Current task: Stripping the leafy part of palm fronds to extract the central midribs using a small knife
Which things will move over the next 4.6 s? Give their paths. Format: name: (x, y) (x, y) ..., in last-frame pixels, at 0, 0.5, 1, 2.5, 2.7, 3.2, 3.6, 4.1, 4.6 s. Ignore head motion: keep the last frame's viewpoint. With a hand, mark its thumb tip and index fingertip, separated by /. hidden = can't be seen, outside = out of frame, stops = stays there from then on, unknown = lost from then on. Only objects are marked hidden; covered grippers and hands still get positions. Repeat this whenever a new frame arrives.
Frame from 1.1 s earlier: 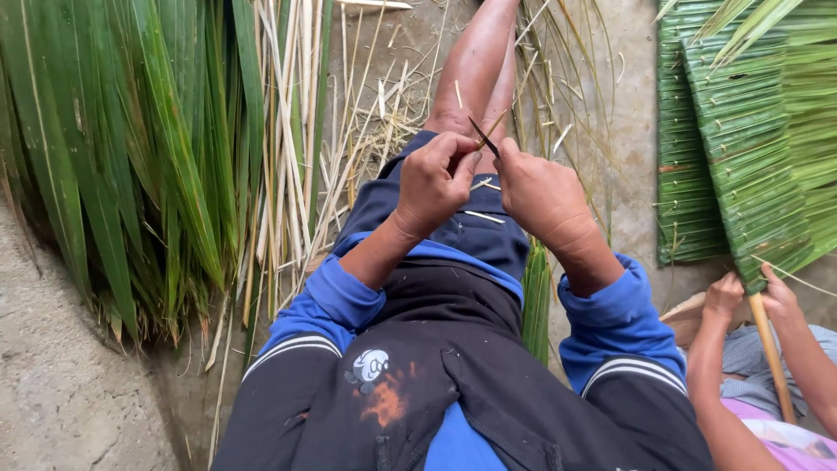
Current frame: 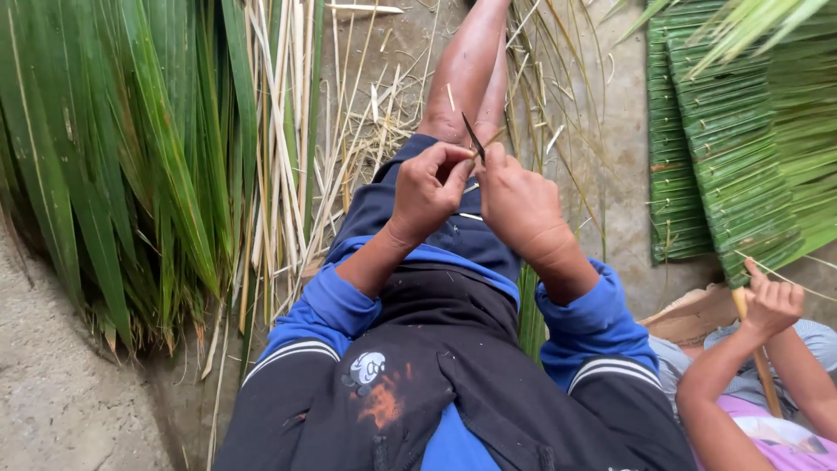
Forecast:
small knife with wooden handle: (480, 153) (525, 196) (510, 176) (482, 143) (480, 139) (478, 145) (479, 150) (465, 210) (433, 203)
thin palm midrib strip: (472, 157) (460, 133) (458, 133) (458, 147) (459, 143) (467, 150) (468, 156) (437, 109) (399, 158)
left hand: (474, 161)/(475, 157) (462, 144)/(459, 138) (462, 136)/(457, 131) (468, 145)/(465, 144) (462, 139)/(462, 138) (471, 151)/(470, 149) (472, 155)/(470, 154) (433, 109)/(441, 104) (424, 95)/(436, 80)
right hand: (484, 173)/(499, 171) (531, 176)/(515, 158) (509, 187)/(502, 165) (486, 162)/(501, 165) (484, 160)/(501, 163) (482, 161)/(501, 165) (482, 165)/(501, 168) (469, 203)/(483, 200) (443, 189)/(445, 166)

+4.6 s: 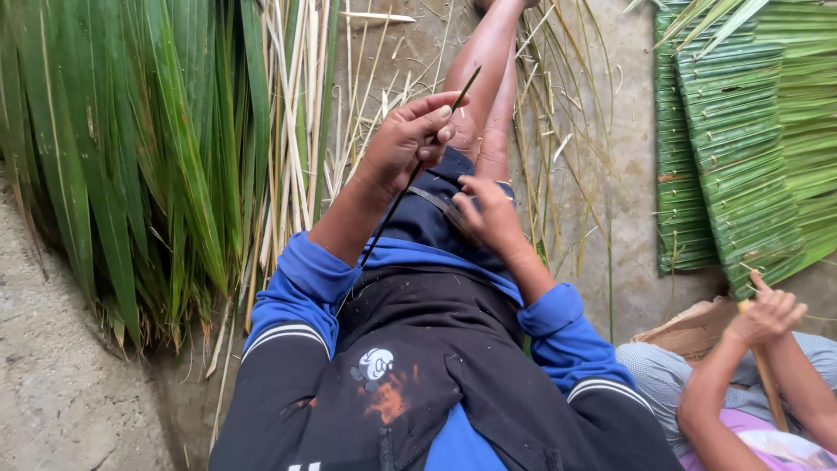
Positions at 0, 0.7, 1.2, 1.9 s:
thin palm midrib strip: (417, 167) (455, 158) (453, 158) (498, 91)
left hand: (445, 107)/(456, 94) (490, 97)/(508, 81) (486, 89)/(505, 77) (490, 58)/(488, 80)
right hand: (457, 199)/(459, 177) (528, 76)/(529, 60) (529, 82)/(535, 71) (511, 91)/(521, 83)

